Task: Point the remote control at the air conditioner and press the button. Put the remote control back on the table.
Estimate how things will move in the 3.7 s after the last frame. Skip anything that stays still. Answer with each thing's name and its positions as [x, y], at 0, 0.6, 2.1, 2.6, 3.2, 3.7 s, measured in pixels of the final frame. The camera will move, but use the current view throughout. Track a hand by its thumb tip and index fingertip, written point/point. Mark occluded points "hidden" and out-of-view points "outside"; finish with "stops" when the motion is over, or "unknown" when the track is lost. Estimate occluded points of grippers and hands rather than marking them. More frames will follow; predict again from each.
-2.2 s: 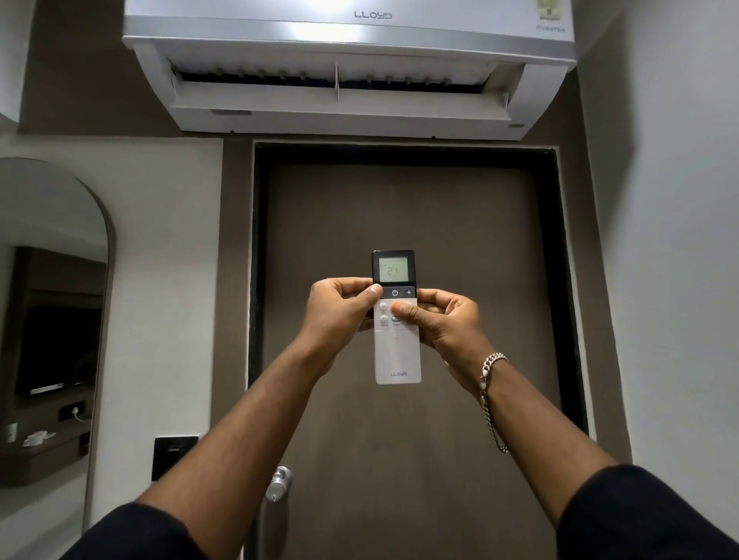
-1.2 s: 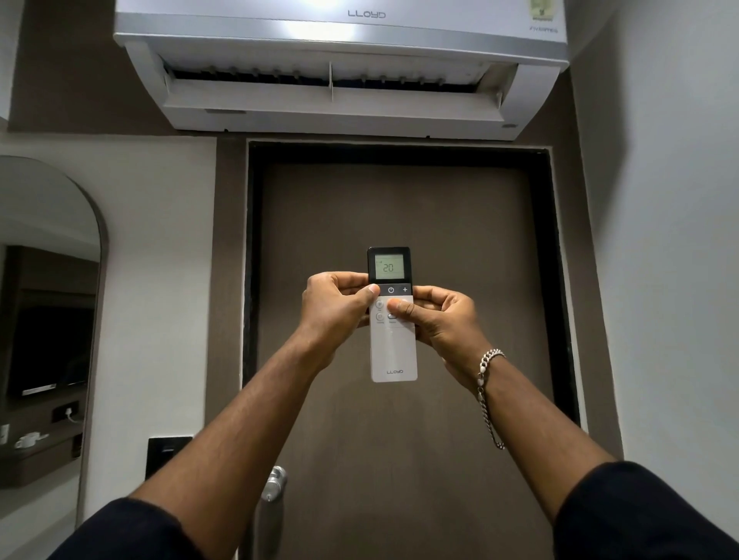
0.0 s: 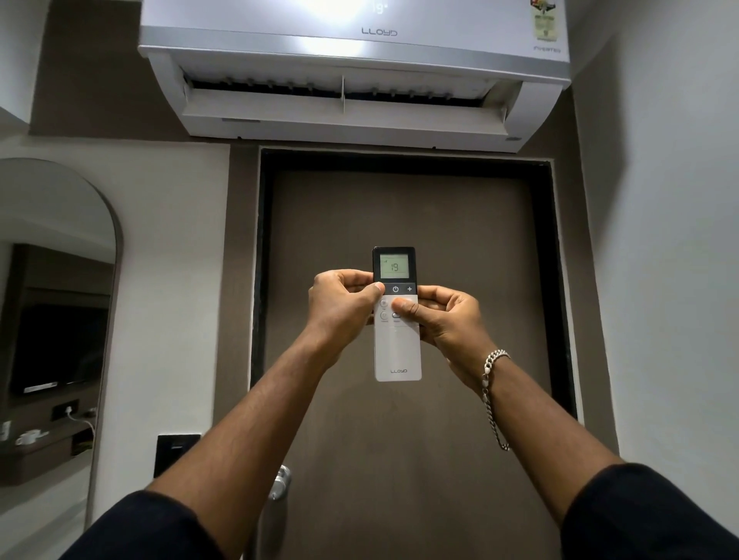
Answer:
white and black remote control: [396, 314] [397, 314] [401, 320] [442, 385] outside hidden
left hand: [381, 283]/[374, 280] [382, 282]/[376, 278] [389, 291]/[386, 287] [435, 370]/[429, 358] outside outside
right hand: [399, 304]/[405, 292] [399, 306]/[405, 293] [403, 314]/[408, 299] [449, 389]/[456, 376] outside unknown

